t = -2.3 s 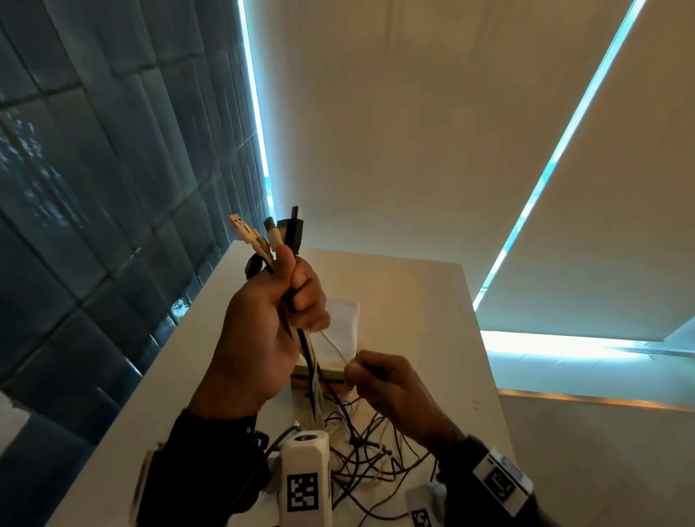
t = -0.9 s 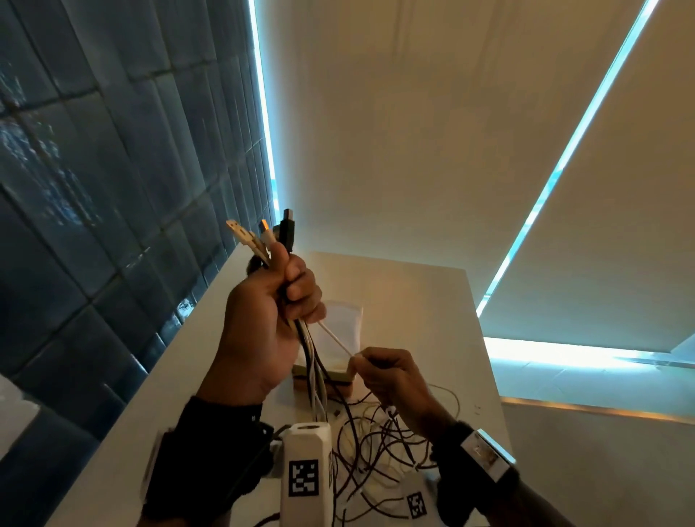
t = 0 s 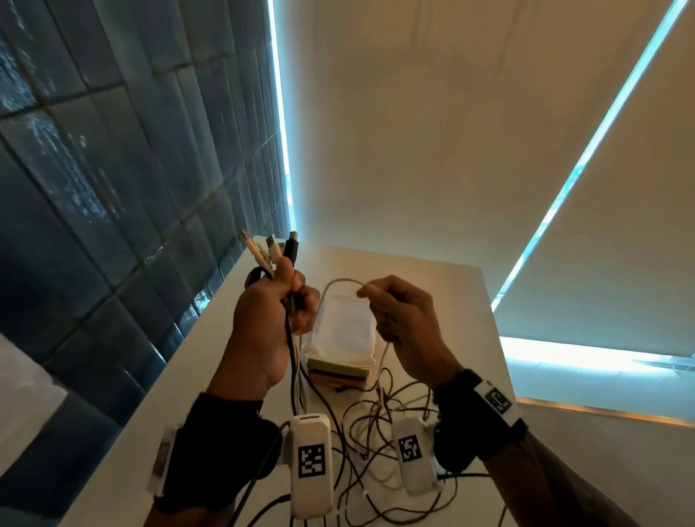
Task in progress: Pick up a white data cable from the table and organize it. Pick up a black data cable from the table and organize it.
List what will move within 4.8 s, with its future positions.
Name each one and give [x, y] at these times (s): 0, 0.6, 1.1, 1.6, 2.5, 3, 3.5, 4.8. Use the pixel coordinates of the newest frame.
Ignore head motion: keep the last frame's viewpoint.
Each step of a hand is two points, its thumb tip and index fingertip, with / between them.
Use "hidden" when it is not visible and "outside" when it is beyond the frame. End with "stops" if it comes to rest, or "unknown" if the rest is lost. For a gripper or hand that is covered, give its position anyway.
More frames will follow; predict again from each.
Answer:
bundle of black and white cables: [289, 315] [290, 302] [263, 299] hidden hidden [274, 269] hidden hidden
white data cable: [353, 283] [333, 333] [348, 339] hidden hidden hidden hidden hidden
left hand: [284, 257]/[297, 288] [276, 229]/[289, 269] [249, 218]/[260, 266] unknown
right hand: [370, 289]/[361, 296] [349, 350]/[341, 361] [396, 368]/[396, 385] unknown

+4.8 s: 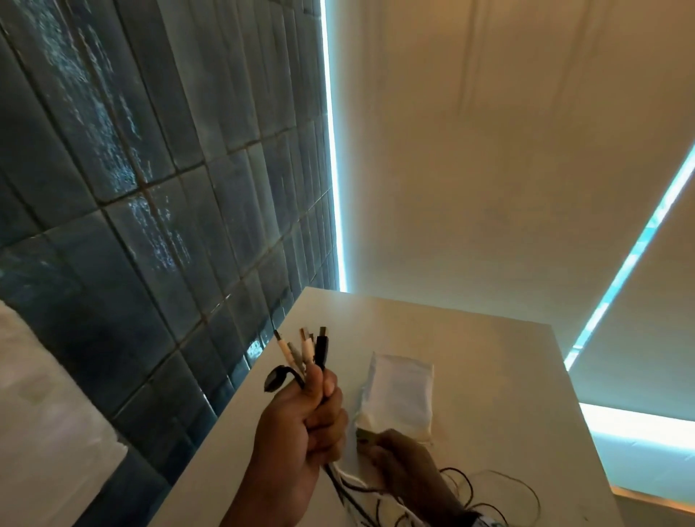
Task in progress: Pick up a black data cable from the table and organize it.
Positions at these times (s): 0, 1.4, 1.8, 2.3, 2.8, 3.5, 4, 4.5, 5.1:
bundle of black and white cables: hidden [389, 407] [373, 391] [358, 395] [386, 403] [376, 401] [378, 414] [383, 399] [357, 410]
black data cable: hidden [425, 397] [433, 441] [423, 434] [432, 401] [419, 435] [429, 377] [428, 427] [404, 439]

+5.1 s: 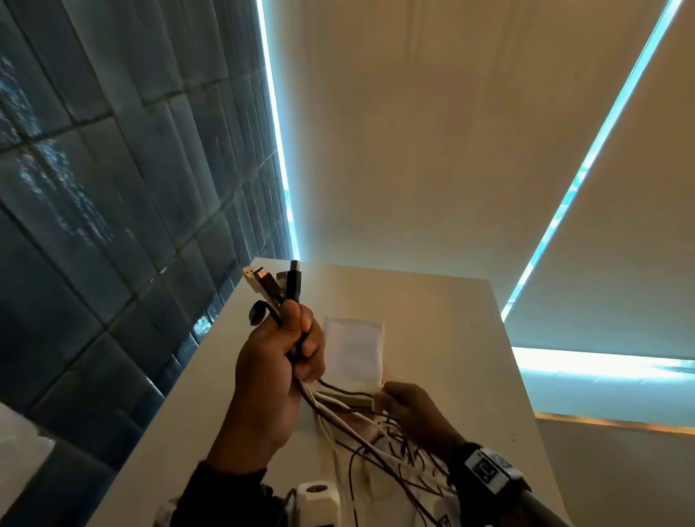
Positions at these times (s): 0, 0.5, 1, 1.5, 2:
bundle of black and white cables: [299, 369] [334, 392] [334, 369] [320, 375] [316, 380]
black data cable: [353, 393] [374, 347] [369, 381] [374, 389] [376, 379]
left hand: [294, 301]/[306, 332] [334, 326]/[350, 348] [323, 306]/[337, 329] [315, 309]/[333, 342] [315, 308]/[329, 342]
right hand: [373, 395]/[381, 413] [387, 348]/[384, 361] [374, 380]/[378, 405] [381, 390]/[395, 425] [399, 378]/[398, 401]

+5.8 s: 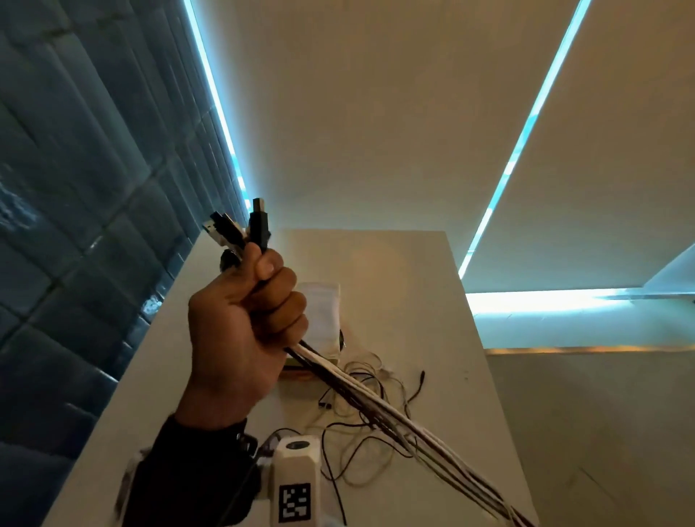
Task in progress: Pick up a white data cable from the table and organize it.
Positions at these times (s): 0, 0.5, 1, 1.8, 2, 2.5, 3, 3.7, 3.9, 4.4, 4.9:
bundle of black and white cables: [288, 337] [331, 374] [305, 368] [326, 353] [311, 357] [320, 361] [283, 340] [259, 358] [271, 352] [255, 344] [223, 349]
thin white data cable: [369, 386] [369, 386] [376, 374] [350, 347] [328, 342] [326, 355] [309, 371] [300, 320] [290, 331] [300, 375] [277, 377]
left hand: [261, 252]/[268, 281] [320, 293]/[328, 330] [298, 289]/[308, 317] [337, 287]/[348, 304] [309, 280]/[331, 292] [317, 281]/[338, 303] [279, 258]/[279, 295] [247, 281]/[263, 307] [255, 281]/[293, 292] [241, 259]/[254, 291] [205, 246]/[216, 282]

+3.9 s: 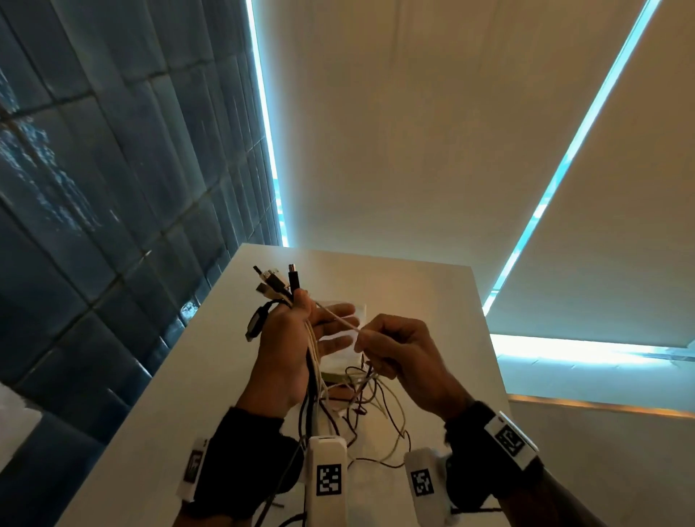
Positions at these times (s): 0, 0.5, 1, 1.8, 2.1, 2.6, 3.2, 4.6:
bundle of black and white cables: [309, 353] [301, 342] [275, 341] [298, 344] [293, 345] [278, 352] [313, 370] [276, 360]
thin white data cable: [345, 324] [352, 359] [332, 359] [334, 366] [337, 362] [338, 372] [344, 319] [341, 355]
left hand: [301, 289]/[333, 302] [297, 267]/[304, 295] [270, 253]/[276, 284] [278, 281]/[303, 291] [274, 273]/[286, 297] [265, 279]/[272, 310] [305, 306]/[323, 319] [263, 287]/[273, 317]
right hand: [364, 331]/[359, 345] [368, 375]/[370, 395] [372, 378]/[371, 395] [343, 372]/[344, 388] [351, 373]/[350, 396] [369, 384]/[373, 404] [360, 330]/[355, 342] [373, 358]/[373, 368]

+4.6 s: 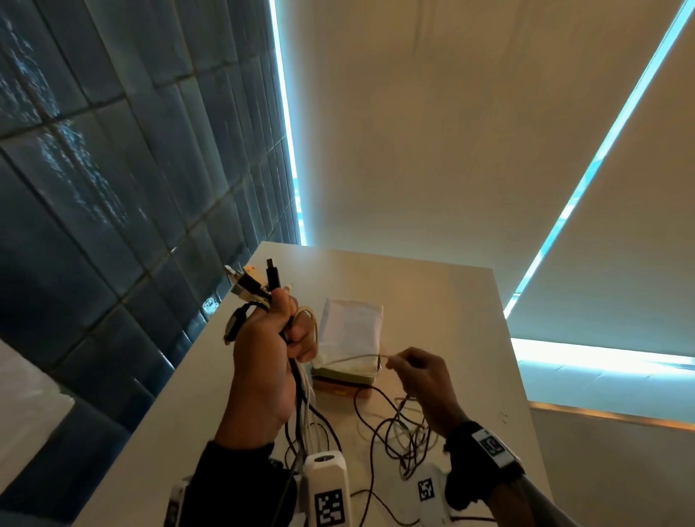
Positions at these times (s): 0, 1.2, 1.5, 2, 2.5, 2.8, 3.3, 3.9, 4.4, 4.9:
bundle of black and white cables: [293, 359] [310, 356] [280, 354] [334, 364] [336, 358] [331, 359] [328, 373] [332, 379] [343, 362] [347, 384]
thin white data cable: [358, 356] [358, 365] [341, 366] [365, 316] [358, 359] [359, 367] [356, 380] [368, 343] [359, 357] [366, 380]
left hand: [282, 286]/[291, 316] [293, 289]/[302, 316] [256, 282]/[267, 308] [330, 309]/[344, 322] [322, 297]/[337, 309] [322, 299]/[332, 320] [320, 310]/[329, 336] [333, 318]/[342, 340] [326, 304]/[341, 316] [337, 324]/[347, 343]
right hand: [389, 359]/[389, 370] [378, 376]/[391, 404] [375, 381]/[383, 410] [384, 333]/[375, 344] [366, 368]/[365, 389] [369, 372]/[375, 396] [363, 383]/[375, 412] [387, 339]/[382, 352] [365, 362]/[368, 383] [352, 392]/[354, 403]

